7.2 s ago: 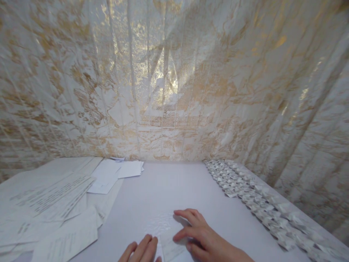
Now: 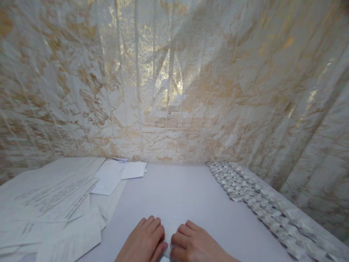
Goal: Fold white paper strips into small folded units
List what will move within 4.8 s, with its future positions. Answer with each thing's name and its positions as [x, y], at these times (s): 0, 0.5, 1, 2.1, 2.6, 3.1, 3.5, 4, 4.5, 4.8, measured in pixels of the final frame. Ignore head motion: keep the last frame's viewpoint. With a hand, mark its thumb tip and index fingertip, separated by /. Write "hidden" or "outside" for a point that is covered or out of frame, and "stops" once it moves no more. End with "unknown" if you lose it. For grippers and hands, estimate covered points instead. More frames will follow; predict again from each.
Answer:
small white printed paper: [168, 245] [168, 247] [168, 244] [167, 230] [163, 247] [165, 244] [161, 241] [158, 242] [161, 240] [160, 229]
left hand: [160, 242]/[162, 245] [160, 239]/[163, 238] [160, 236]/[163, 233] unknown
right hand: [165, 255]/[177, 255] [165, 260]/[176, 260] [164, 259]/[171, 258] [161, 252]/[167, 252] [181, 243]/[166, 244] [173, 253]/[165, 246] [166, 244]/[163, 242] [169, 240]/[163, 233] [166, 246]/[162, 237] [171, 233]/[165, 233]

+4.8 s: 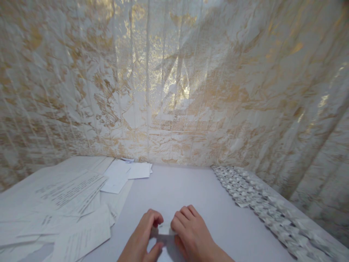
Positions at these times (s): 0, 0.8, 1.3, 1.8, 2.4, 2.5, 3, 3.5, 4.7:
left hand: [155, 247]/[163, 230] [162, 228]/[161, 233] [161, 224]/[160, 231] [160, 224]/[161, 229] [159, 224]/[162, 228] [158, 224]/[162, 228] [159, 226]/[165, 230] [165, 227]/[163, 230] [173, 231]/[165, 223]
right hand: [176, 235]/[170, 234] [178, 226]/[177, 232] [177, 226]/[175, 230] [177, 230]/[174, 229] [178, 234]/[176, 234] [182, 229]/[180, 233] [186, 238]/[184, 244] [174, 229]/[171, 230] [177, 235]/[167, 234]

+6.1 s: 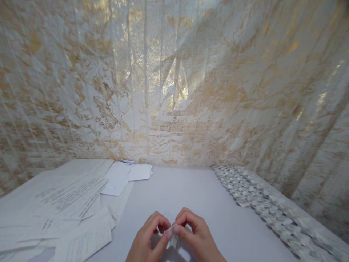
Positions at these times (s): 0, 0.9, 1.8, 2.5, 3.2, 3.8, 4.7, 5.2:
small white printed paper: [172, 234] [172, 232] [168, 228] [174, 227] [170, 230] [169, 237] [170, 235] [170, 225]
left hand: [173, 229]/[169, 236] [170, 228]/[164, 242] [166, 217]/[164, 232] [170, 223]/[170, 235] [171, 227]/[168, 226] [168, 232]/[167, 236] [171, 228]/[166, 242] [167, 225]/[166, 237]
right hand: [175, 227]/[176, 234] [176, 225]/[176, 230] [176, 239]/[169, 234] [178, 229]/[176, 225] [177, 232]/[174, 230] [175, 241]/[172, 239] [172, 231]/[175, 241] [176, 222]/[173, 227]

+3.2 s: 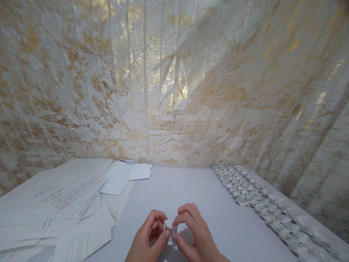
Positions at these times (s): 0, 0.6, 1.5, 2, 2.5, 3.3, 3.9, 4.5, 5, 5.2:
small white printed paper: [170, 229] [169, 235] [170, 234] [170, 224] [171, 224] [168, 225] [171, 225] [172, 236] stops
left hand: [171, 226]/[167, 225] [168, 231]/[167, 235] [170, 227]/[166, 241] [166, 224]/[165, 236] [168, 225]/[173, 219] [169, 232]/[171, 226] [170, 227]/[165, 237] [170, 228]/[166, 237] [171, 230]/[164, 233] [171, 231]/[166, 225]
right hand: [176, 230]/[174, 229] [175, 240]/[172, 238] [172, 230]/[175, 239] [176, 221]/[173, 226] [175, 222]/[171, 219] [173, 234]/[172, 231] [173, 229]/[174, 230] [173, 228]/[177, 232] [171, 231]/[176, 225] [173, 230]/[177, 227]

